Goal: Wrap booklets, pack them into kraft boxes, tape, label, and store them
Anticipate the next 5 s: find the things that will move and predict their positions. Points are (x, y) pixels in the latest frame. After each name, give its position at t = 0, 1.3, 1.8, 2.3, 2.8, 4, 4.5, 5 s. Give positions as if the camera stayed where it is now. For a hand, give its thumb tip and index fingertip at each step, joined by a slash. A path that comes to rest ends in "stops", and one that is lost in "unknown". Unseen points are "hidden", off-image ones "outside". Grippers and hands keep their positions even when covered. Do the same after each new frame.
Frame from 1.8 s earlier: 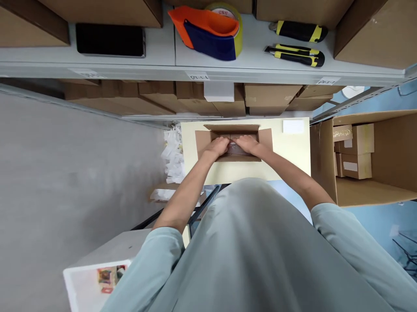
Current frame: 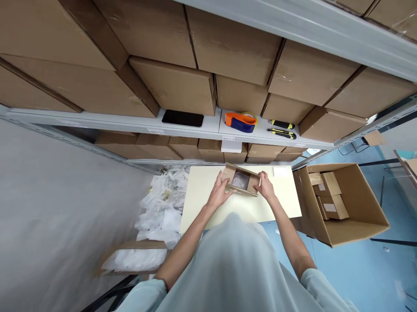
orange and blue tape dispenser: (240, 122) (240, 122) (236, 119) (238, 133) (235, 175) (244, 194) (254, 200) (256, 199)
left hand: (234, 189)/(229, 180) (224, 185)/(226, 181) (232, 126)/(232, 114) (233, 156)/(233, 149) (224, 193)/(225, 190) (229, 201)/(232, 202) unknown

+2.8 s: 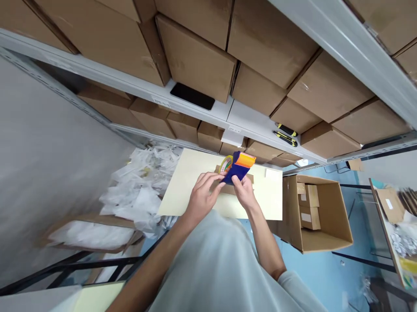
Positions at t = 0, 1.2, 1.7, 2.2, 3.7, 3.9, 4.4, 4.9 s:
orange and blue tape dispenser: (237, 167) (243, 188) (248, 196) (252, 196) (231, 180) stops
left hand: (224, 182)/(225, 179) (236, 190)/(237, 191) unknown
right hand: (233, 176)/(225, 174) (245, 198)/(241, 195) (252, 200)/(247, 197) (256, 207)/(253, 205) (229, 180)/(232, 182) (227, 180)/(232, 183) (226, 180)/(232, 183) (228, 182)/(233, 185)

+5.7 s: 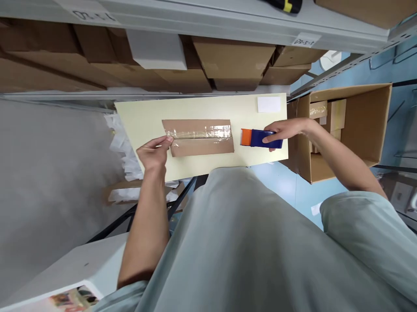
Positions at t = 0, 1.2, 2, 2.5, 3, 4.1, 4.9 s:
small kraft box: (199, 137) (199, 137) (199, 137) (202, 135) (207, 134) (182, 137) (177, 130)
orange and blue tape dispenser: (261, 139) (258, 135) outside outside outside outside outside
left hand: (173, 138)/(171, 138) (182, 133)/(176, 133) (173, 76)/(140, 34) (184, 136)/(170, 132) (180, 136)/(179, 134) (131, 146)/(131, 131) (176, 157)/(177, 142)
right hand: (261, 146)/(269, 148) (251, 141)/(251, 140) outside (217, 142)/(230, 123) (229, 133)/(234, 123) (189, 123)/(199, 102) (122, 25)/outside

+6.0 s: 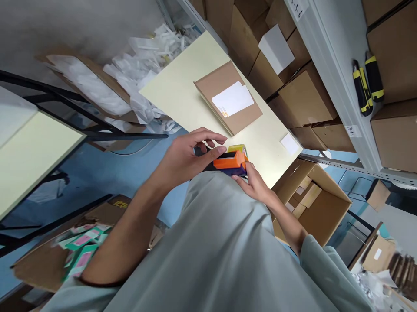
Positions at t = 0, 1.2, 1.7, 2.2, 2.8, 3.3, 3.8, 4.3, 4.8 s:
small kraft box: (229, 98) (229, 98) (229, 98) (222, 90) (230, 92) (238, 100) (237, 101) (222, 111) (222, 113)
orange and blue tape dispenser: (231, 161) (254, 167) (259, 154) (253, 154) (240, 159) (263, 162) (267, 130) (223, 143) (242, 159)
left hand: (226, 147)/(226, 143) (197, 144)/(195, 147) (215, 125)/(215, 127) (218, 119)/(214, 115) (232, 117)/(224, 108) (231, 122)/(224, 115) (227, 122)/(223, 117) (200, 91)/(200, 94) (204, 93)/(202, 95)
right hand: (232, 176)/(233, 167) (253, 178)/(256, 177) (255, 161)/(258, 161) (250, 162)/(253, 161) (238, 168)/(238, 167) (260, 167)/(261, 167) (269, 140)/(267, 134) (226, 150)/(222, 144) (246, 166)/(241, 162)

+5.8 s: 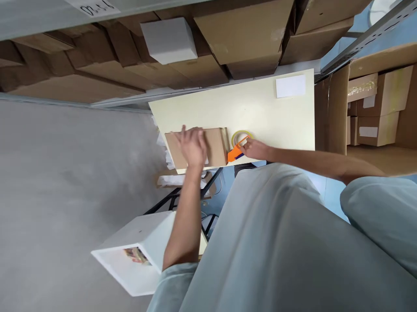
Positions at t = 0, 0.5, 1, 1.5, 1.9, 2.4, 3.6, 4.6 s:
small kraft box: (197, 147) (202, 147) (203, 148) (197, 150) (163, 169) (164, 195) (196, 148) (205, 145)
orange and blue tape dispenser: (239, 146) (248, 156) (240, 121) (245, 128) (213, 84) outside hidden outside
left hand: (202, 133)/(205, 131) (231, 146)/(227, 140) (235, 152)/(230, 144) (229, 152)/(231, 144) (207, 144)/(198, 127) (77, 29)/outside (227, 157)/(218, 145) (188, 140)/(194, 149)
right hand: (247, 148)/(237, 145) (257, 157)/(249, 154) (249, 126)/(244, 123) (246, 132)/(245, 131) (207, 96)/(218, 89) outside unknown

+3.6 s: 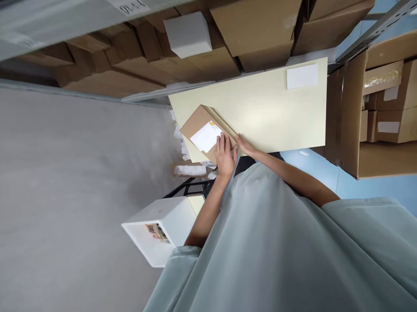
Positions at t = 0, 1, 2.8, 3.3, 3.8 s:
small kraft box: (207, 134) (216, 131) (232, 111) stops
left hand: (235, 144)/(228, 133) (200, 128)/(206, 137) (289, 81)/(285, 84) (286, 87)/(283, 84) (288, 64)/(282, 77)

